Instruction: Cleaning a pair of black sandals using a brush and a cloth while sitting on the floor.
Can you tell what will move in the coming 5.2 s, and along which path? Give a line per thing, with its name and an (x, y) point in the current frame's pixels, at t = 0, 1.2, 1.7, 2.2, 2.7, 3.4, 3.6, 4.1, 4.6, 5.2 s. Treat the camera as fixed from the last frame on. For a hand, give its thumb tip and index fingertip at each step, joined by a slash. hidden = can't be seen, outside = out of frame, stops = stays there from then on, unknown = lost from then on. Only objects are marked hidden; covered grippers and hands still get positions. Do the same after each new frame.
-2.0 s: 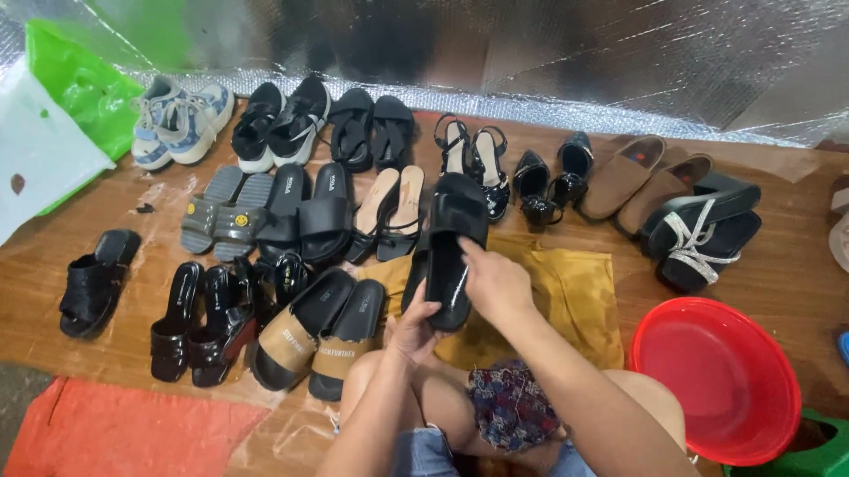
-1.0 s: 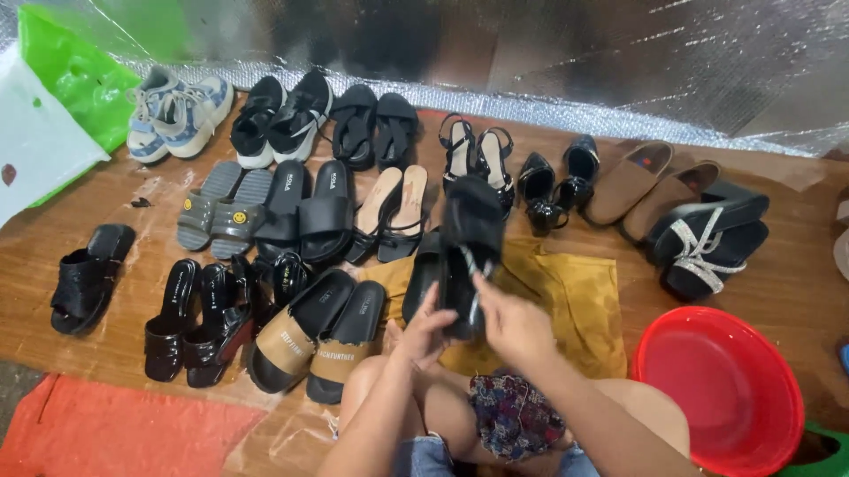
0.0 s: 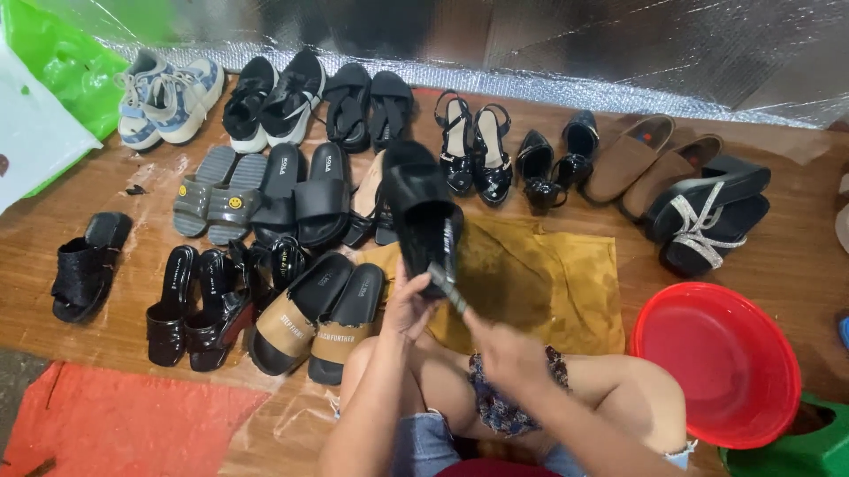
black slide sandal: (423, 219) (424, 219) (414, 214) (412, 218) (413, 220) (440, 227) (445, 224) (450, 227) (464, 235) (457, 230)
toothbrush: (459, 303) (465, 280) (453, 311) (462, 305) (475, 294) (466, 293) (484, 268) (492, 267) (504, 250) (537, 266)
left hand: (426, 283)/(417, 248) (427, 283)/(418, 245) (423, 283)/(415, 244) (424, 285)/(413, 245) (423, 283)/(411, 246) (439, 286)/(429, 252) (438, 288)/(433, 250) (445, 289)/(434, 249) (449, 297)/(441, 255) (438, 291)/(436, 249)
right hand: (483, 333)/(470, 308) (490, 318)/(475, 293) (477, 343)/(464, 318) (491, 338)/(476, 314) (503, 329)/(486, 305) (487, 327)/(473, 301) (505, 292)/(494, 272) (512, 300)/(502, 278) (516, 284)/(507, 265) (547, 308)/(546, 278)

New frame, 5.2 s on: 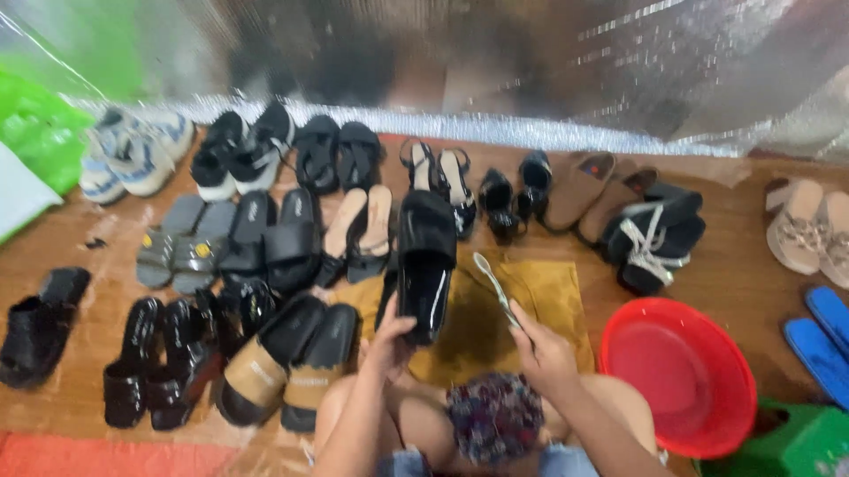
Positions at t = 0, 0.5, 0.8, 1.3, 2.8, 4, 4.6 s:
black slide sandal: (426, 265) (430, 268) (450, 283) (437, 316) (437, 330) stops
toothbrush: (501, 295) (496, 297) (513, 295) (514, 334) (498, 334) (504, 318) (507, 349)
left hand: (410, 325)/(407, 285) (421, 332)/(410, 292) (429, 335)/(422, 298) (415, 326)/(398, 318) (400, 325)/(388, 322) stops
right hand: (514, 335)/(511, 306) (518, 325)/(512, 302) (525, 324)/(520, 303) (525, 354)/(520, 342) (511, 350)/(502, 335) (512, 344)/(501, 320) (526, 367)/(507, 350)

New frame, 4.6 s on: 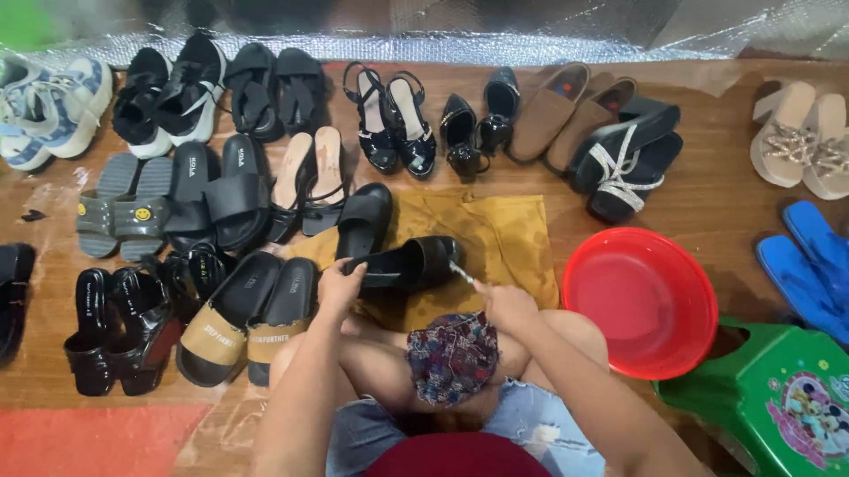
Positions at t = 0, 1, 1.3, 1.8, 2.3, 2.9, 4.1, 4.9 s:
black slide sandal: (405, 265) (410, 264) (410, 261) (409, 263) (409, 253) (410, 258) (411, 260) (399, 239)
toothbrush: (471, 281) (471, 278) (464, 276) (462, 278) (462, 267) (469, 263) (460, 281) (442, 270)
left hand: (362, 264)/(351, 260) (367, 265)/(356, 261) (366, 262)/(355, 259) (366, 260)/(354, 256) (366, 255)/(354, 250) (369, 258)/(356, 254) (368, 259)/(356, 254) (361, 261)/(374, 265)
right hand: (490, 297)/(472, 282) (492, 300)/(477, 283) (478, 297)/(469, 281) (475, 297)/(468, 278) (474, 293)/(467, 277) (482, 285)/(472, 270) (465, 298)/(461, 283) (456, 299)/(456, 293)

